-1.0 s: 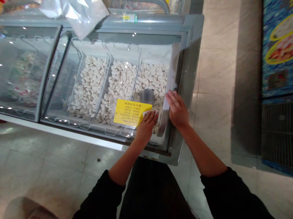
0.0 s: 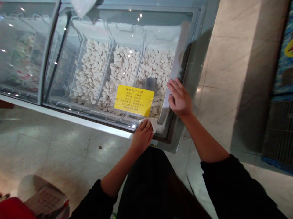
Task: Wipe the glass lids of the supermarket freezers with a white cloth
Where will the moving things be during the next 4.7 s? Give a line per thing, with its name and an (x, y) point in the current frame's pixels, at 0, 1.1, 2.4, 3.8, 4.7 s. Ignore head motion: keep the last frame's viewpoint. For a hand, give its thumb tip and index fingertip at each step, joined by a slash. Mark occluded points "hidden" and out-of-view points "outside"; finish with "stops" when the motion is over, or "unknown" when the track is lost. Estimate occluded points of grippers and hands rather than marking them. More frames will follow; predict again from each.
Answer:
white cloth: (148, 125) (135, 116) (140, 120) (146, 89) (147, 70)
left hand: (150, 132)/(156, 123) (135, 124)/(135, 113) (150, 129)/(149, 116) (144, 94)/(150, 87) (148, 76)/(151, 67)
right hand: (170, 95)/(165, 83) (165, 106)/(162, 94) (165, 106)/(162, 94) (166, 77)/(169, 65) (166, 80)/(167, 64)

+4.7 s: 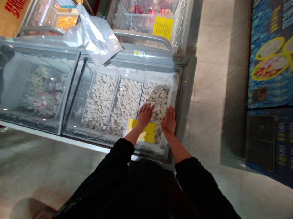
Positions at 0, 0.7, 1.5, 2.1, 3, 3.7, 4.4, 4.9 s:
white cloth: (151, 108) (147, 100) (154, 92) (158, 84) (147, 90) (153, 109) (184, 105) (185, 100)
left hand: (152, 112)/(154, 105) (146, 105)/(148, 98) (154, 97)/(154, 90) (157, 88)/(160, 82) (145, 95)/(146, 88) (153, 114)/(155, 106) (174, 114)/(175, 104) (172, 117)/(174, 105)
right hand: (165, 117)/(166, 106) (165, 104)/(166, 93) (163, 97)/(163, 89) (164, 97)/(164, 87) (164, 98)/(163, 89) (162, 115)/(160, 106) (187, 109)/(179, 102) (188, 105)/(179, 100)

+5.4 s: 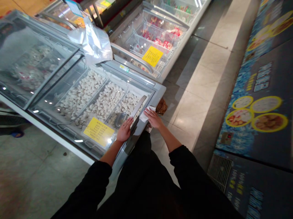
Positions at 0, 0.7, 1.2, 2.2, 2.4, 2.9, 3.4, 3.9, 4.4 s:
white cloth: (147, 114) (158, 94) (155, 87) (148, 67) (141, 61) (140, 62) (139, 60) (121, 57) (127, 58)
left hand: (129, 129)/(135, 119) (148, 96)/(150, 90) (151, 80)/(152, 76) (141, 73)/(138, 67) (141, 73)/(137, 65) (139, 72)/(136, 65) (132, 68)/(128, 62) (132, 69)/(128, 63) (132, 69)/(130, 65)
right hand: (149, 119)/(143, 112) (158, 98)/(155, 91) (158, 89)/(153, 83) (149, 71)/(146, 60) (143, 65)/(137, 57) (142, 65)/(136, 60) (141, 65)/(134, 62) (123, 61)/(119, 65) (127, 61)/(126, 65)

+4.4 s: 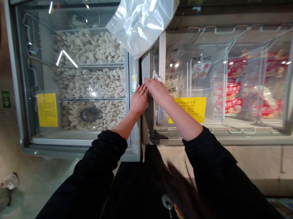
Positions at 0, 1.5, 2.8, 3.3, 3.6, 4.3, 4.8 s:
white cloth: (157, 78) (181, 105) (167, 130) (170, 132) (195, 123) (180, 106) (187, 92)
left hand: (146, 96)/(151, 87) (153, 118)/(151, 108) stops
right hand: (149, 83)/(146, 83) (173, 111)/(173, 100) (162, 137)/(160, 124) (167, 137)/(163, 126) (186, 126)/(193, 114) (173, 112)/(173, 100) (179, 98)/(182, 85)

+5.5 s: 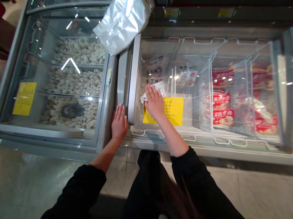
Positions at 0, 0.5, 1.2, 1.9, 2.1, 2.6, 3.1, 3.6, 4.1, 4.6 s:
white cloth: (154, 92) (171, 87) (158, 83) (153, 83) (164, 83) (152, 73) (154, 64) (161, 54) (168, 57) (184, 63)
left hand: (125, 117)/(124, 106) (125, 117)/(124, 106) (130, 99)/(132, 88) (137, 75)/(139, 60) (139, 74)/(139, 60) (139, 74)/(138, 59) (136, 77)/(138, 61) (135, 77)/(138, 54) (136, 76)/(138, 55) (149, 81)/(153, 67)
right hand: (146, 100)/(145, 87) (163, 90)/(166, 79) (150, 88)/(152, 76) (146, 92)/(142, 80) (158, 90)/(156, 78) (148, 86)/(141, 74) (145, 71)/(144, 60) (152, 59)/(155, 47) (160, 61)/(163, 50) (175, 70)/(176, 57)

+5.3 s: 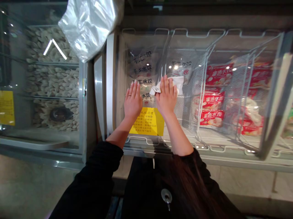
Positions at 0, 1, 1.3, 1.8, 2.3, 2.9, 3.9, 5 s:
white cloth: (168, 86) (169, 117) (144, 128) (146, 126) (164, 129) (167, 134) (173, 136) (177, 119)
left hand: (140, 95)/(141, 83) (141, 95)/(142, 80) (141, 95)/(142, 80) (142, 95)/(140, 81) (143, 124)/(144, 112) (139, 128)/(141, 116) stops
right hand: (159, 92)/(162, 78) (160, 121)/(165, 109) (139, 136)/(135, 124) (140, 135)/(137, 123) (155, 136)/(155, 123) (160, 140)/(160, 126) (167, 142)/(162, 130) (168, 124)/(168, 112)

